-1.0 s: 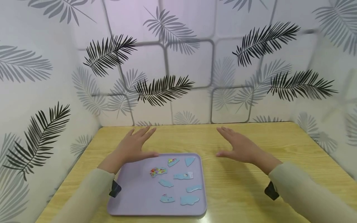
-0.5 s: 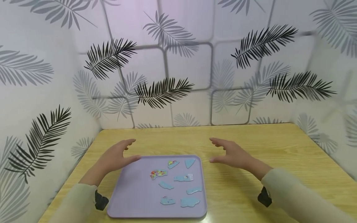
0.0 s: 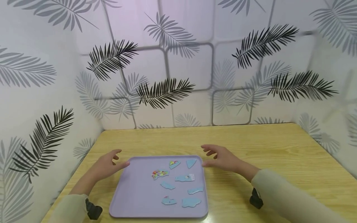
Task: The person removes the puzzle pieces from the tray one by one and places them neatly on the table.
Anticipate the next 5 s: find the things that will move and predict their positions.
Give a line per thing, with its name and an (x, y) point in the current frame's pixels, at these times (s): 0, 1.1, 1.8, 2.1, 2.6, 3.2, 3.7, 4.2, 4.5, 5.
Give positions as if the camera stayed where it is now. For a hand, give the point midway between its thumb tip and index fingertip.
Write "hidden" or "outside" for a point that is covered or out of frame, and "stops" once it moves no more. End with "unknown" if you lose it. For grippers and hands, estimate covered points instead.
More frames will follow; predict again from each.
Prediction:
light blue triangular puzzle piece: (191, 164) (191, 164) (191, 163) (191, 164) (191, 163) (191, 164) (191, 163) (193, 160) (196, 155) (203, 147)
left hand: (130, 152) (133, 161) stops
right hand: (201, 151) (192, 158) (190, 159) (189, 159) (189, 159) (190, 160) (190, 159) (191, 156) (195, 152) (201, 144)

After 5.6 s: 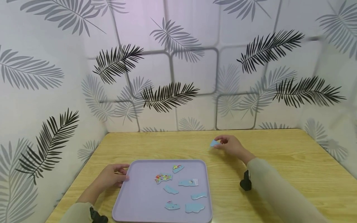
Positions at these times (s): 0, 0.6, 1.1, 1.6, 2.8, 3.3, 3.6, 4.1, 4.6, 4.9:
light blue triangular puzzle piece: (215, 143) (221, 136) (219, 139) (217, 140) stops
right hand: (212, 141) (219, 135) (217, 136) (215, 138) (215, 138) (215, 138) (215, 138) (216, 136) (214, 137) (211, 140)

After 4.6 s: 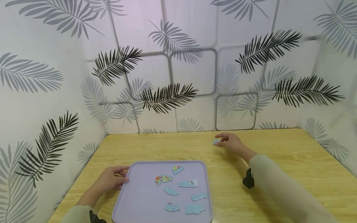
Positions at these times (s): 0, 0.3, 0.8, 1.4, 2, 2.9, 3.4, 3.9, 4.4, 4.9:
right hand: (213, 138) (210, 141) (205, 148) (198, 159) (193, 172) (191, 177) stops

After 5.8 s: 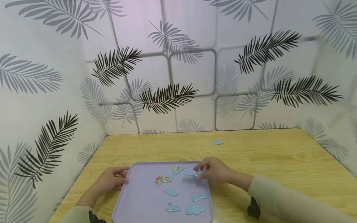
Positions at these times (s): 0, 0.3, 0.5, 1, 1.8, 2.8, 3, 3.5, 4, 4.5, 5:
long blue puzzle piece with white end: (193, 173) (197, 167) (201, 163) (211, 156) (219, 148) stops
right hand: (195, 169) (199, 163) (202, 159) (211, 153) (218, 145) stops

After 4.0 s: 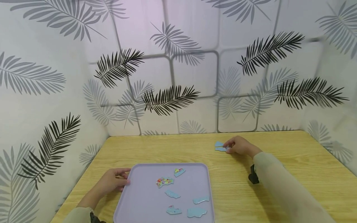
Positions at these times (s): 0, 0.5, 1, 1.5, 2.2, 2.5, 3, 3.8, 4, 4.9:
right hand: (222, 146) (222, 146) (222, 146) (223, 144) (218, 150) (213, 155) (207, 165) (202, 184) (201, 187) (199, 192)

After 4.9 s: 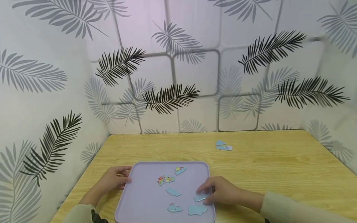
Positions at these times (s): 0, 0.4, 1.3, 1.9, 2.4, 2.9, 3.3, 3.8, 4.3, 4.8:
narrow light blue puzzle piece: (201, 198) (201, 198) (201, 199) (200, 199) (201, 199) (201, 199) (201, 198) (202, 192) (207, 181) (213, 173)
right hand: (200, 190) (200, 191) (201, 191) (201, 191) (202, 192) (203, 192) (203, 190) (204, 184) (208, 175) (213, 168)

